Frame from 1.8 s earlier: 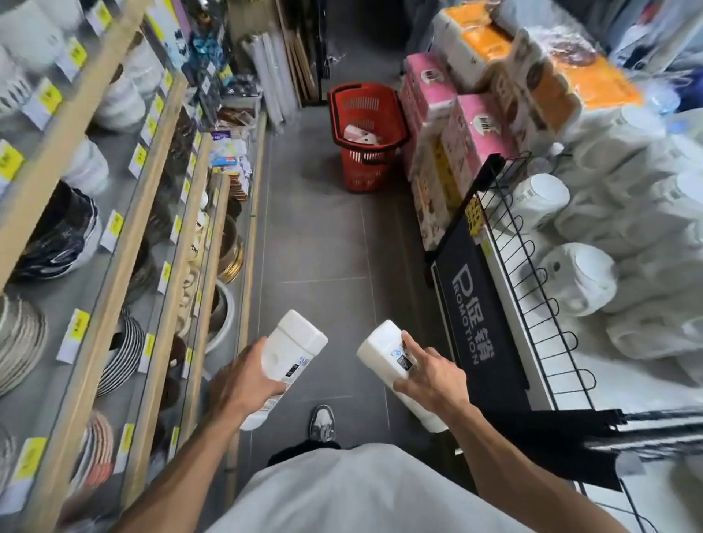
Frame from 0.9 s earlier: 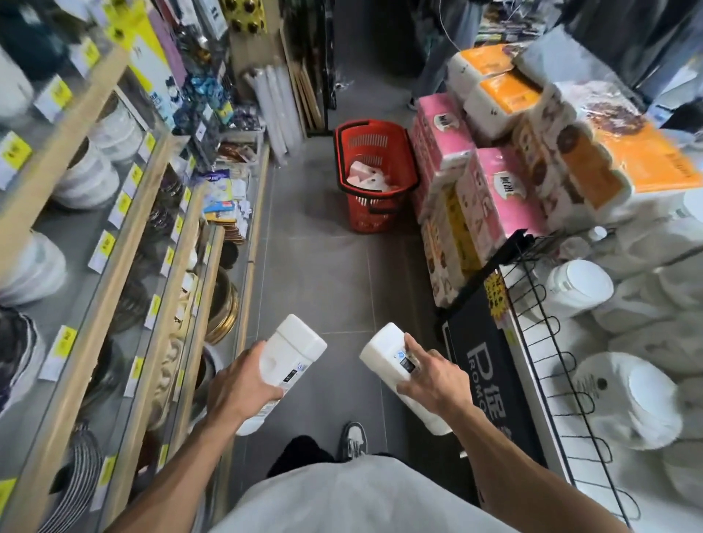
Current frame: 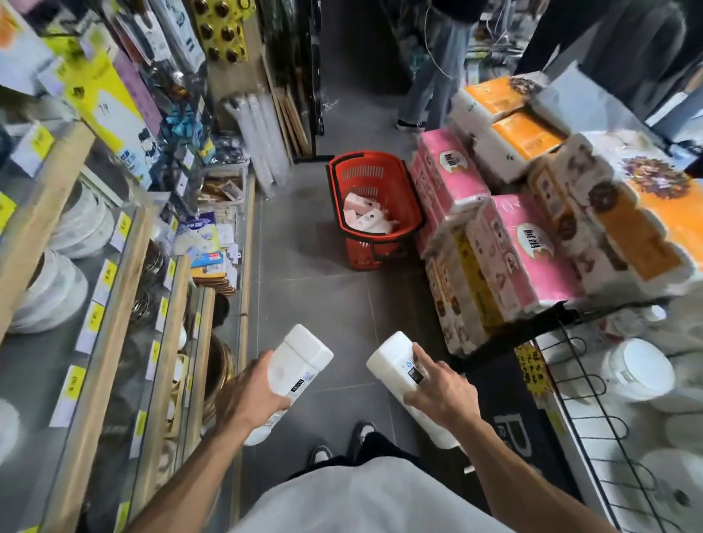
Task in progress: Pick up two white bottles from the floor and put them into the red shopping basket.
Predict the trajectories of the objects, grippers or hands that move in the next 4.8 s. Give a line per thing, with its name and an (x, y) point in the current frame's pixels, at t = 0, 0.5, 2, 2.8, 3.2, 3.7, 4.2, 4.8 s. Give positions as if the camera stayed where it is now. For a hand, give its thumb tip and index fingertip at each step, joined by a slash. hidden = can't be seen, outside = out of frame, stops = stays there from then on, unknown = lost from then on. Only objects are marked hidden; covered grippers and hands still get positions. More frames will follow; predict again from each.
white pump bottle: (289, 376) (301, 326) (298, 202) (309, 163) (312, 141) (338, 135) (360, 135) (369, 149)
white pump bottle: (409, 384) (404, 320) (386, 212) (377, 178) (370, 164) (387, 164) (389, 170) (376, 172)
left hand: (290, 401)/(277, 360) (307, 332)/(292, 296) (301, 186)/(295, 164) (306, 139)/(305, 125) (308, 117)/(310, 104) (337, 111)/(342, 98) (356, 107)/(369, 100) (366, 123)/(379, 119)
right hand: (402, 393)/(416, 341) (400, 321)/(410, 281) (382, 198)/(395, 179) (369, 160)/(389, 148) (361, 144)/(385, 137) (380, 143)/(405, 139) (384, 144)/(411, 149) (377, 145)/(399, 157)

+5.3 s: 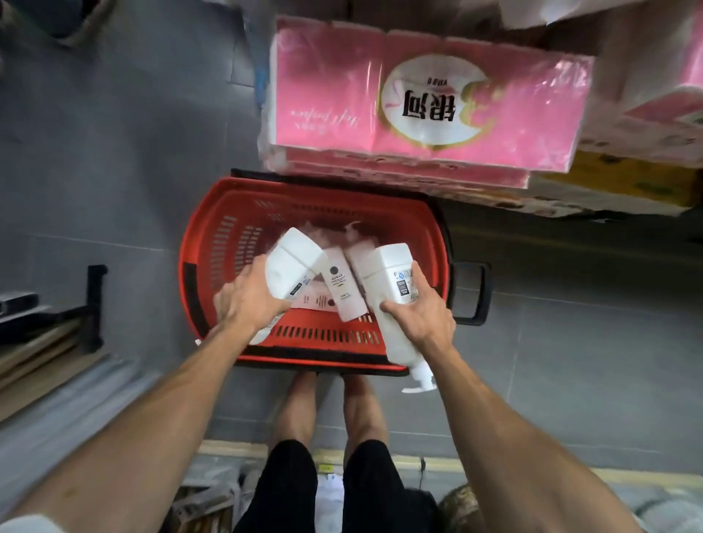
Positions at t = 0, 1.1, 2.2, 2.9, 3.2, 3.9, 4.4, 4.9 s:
white pump bottle: (282, 277) (284, 259) (266, 271) (266, 271) (266, 271) hidden hidden hidden
white pump bottle: (395, 300) (382, 272) (383, 279) (383, 279) (383, 279) hidden hidden hidden
left hand: (293, 303)/(268, 262) (288, 273)/(271, 242) (332, 302)/(330, 261) (492, 491)/(531, 414) outside outside outside outside
right hand: (383, 301)/(414, 261) (358, 275)/(387, 257) (404, 311)/(418, 279) outside/(604, 495) outside outside outside outside

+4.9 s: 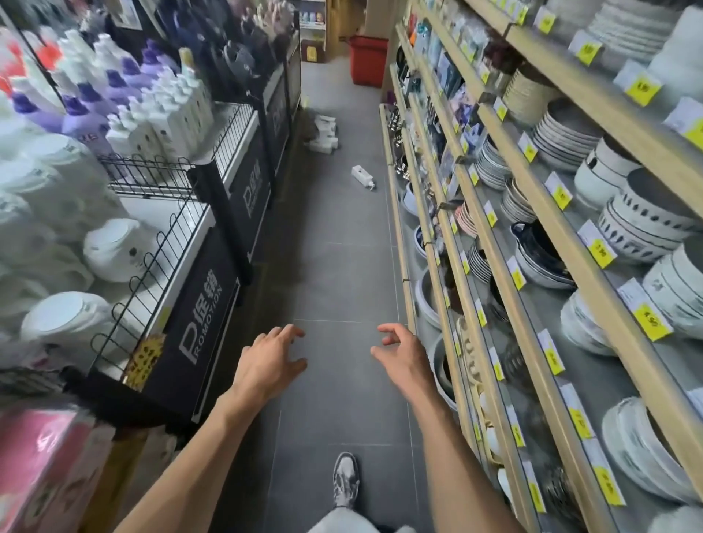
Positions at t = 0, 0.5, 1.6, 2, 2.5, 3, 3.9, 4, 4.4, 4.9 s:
left hand: (308, 360)/(303, 330) (306, 291)/(303, 269) (298, 174)/(291, 162) (308, 144)/(301, 132) (305, 118)/(300, 108) (304, 98)/(300, 89) (310, 68)/(306, 61) (309, 64)/(305, 57) (308, 51)/(304, 44) (324, 42)/(322, 35)
right hand: (374, 348)/(378, 330) (372, 280)/(374, 266) (365, 183)/(367, 173) (369, 150)/(370, 141) (360, 120)/(358, 113) (350, 100)/(350, 94) (353, 73)/(353, 67) (350, 70)/(350, 64) (345, 58)/(346, 52) (358, 52)/(359, 48)

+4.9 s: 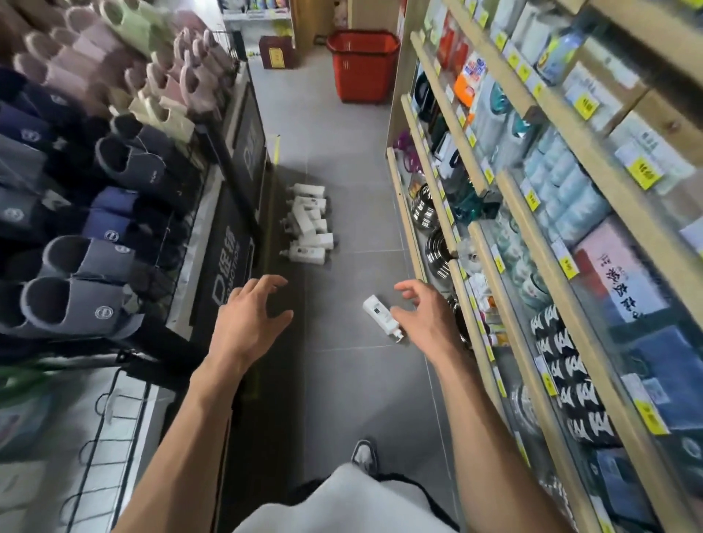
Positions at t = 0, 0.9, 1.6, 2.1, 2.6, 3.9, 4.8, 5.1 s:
left hand: (291, 310)/(283, 278) (294, 200)/(287, 180) (308, 157)/(304, 140) (303, 159)/(299, 145) (294, 164)/(290, 156) (313, 264)/(315, 251) (305, 260)/(310, 247) (302, 267)/(309, 254)
right hand: (396, 310)/(395, 289) (369, 212)/(371, 198) (378, 175)/(380, 165) (366, 168)/(368, 160) (371, 172)/(376, 166) (372, 302)/(382, 297) (373, 321)/(384, 309) (372, 321)/(383, 311)

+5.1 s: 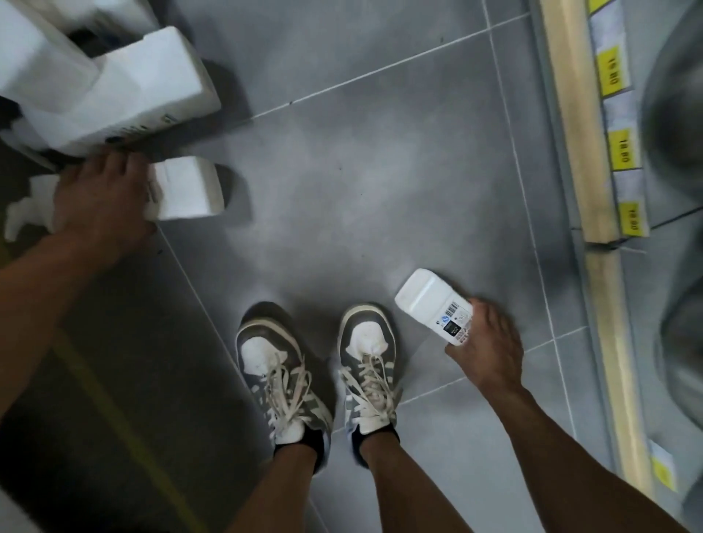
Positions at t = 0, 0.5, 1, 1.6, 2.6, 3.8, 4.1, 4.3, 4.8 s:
white pump bottle: (132, 192) outside hidden hidden hidden hidden hidden hidden hidden
white pump bottle: (445, 313) (467, 360) hidden hidden hidden hidden hidden hidden hidden
left hand: (140, 241)/(133, 173) (84, 399)/outside unknown
right hand: (443, 355)/(467, 312) (470, 454)/(528, 376) unknown

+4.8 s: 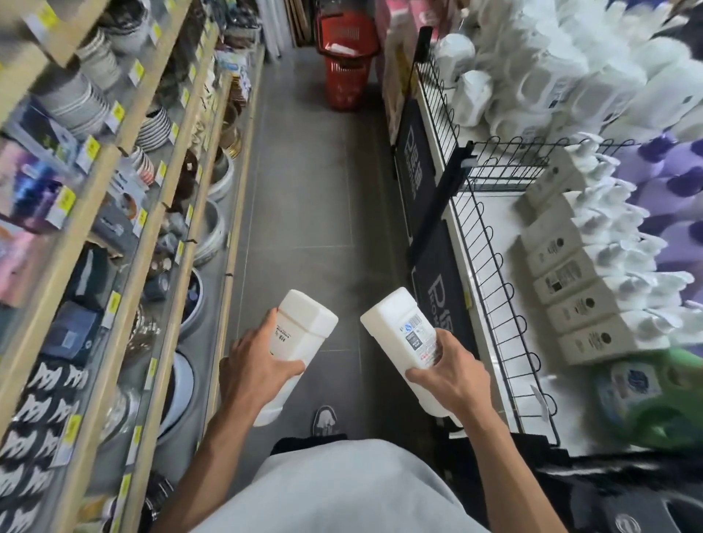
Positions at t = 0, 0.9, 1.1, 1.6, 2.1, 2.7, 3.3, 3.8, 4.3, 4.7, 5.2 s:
white pump bottle: (289, 352) (270, 248) (276, 232) (276, 169) (276, 128) (282, 94) (267, 54) (265, 42) (265, 21) (255, 6) outside
white pump bottle: (411, 348) (366, 226) (367, 208) (354, 165) (351, 127) (352, 90) (332, 59) (327, 44) (326, 19) (315, 5) outside
left hand: (299, 363)/(270, 308) (279, 258)/(250, 214) (285, 241)/(256, 200) (287, 174)/(266, 147) (287, 132)/(272, 111) (290, 99)/(273, 74) (274, 57)/(262, 38) (272, 44)/(257, 25) (273, 24)/(258, 6) (260, 9)/outside outside
right hand: (406, 374)/(426, 342) (364, 242)/(378, 222) (366, 224)/(379, 205) (353, 178)/(366, 164) (349, 137)/(362, 124) (350, 98)/(361, 90) (330, 65)/(342, 57) (325, 49)/(336, 43) (323, 24)/(333, 20) (311, 9)/(322, 5) outside

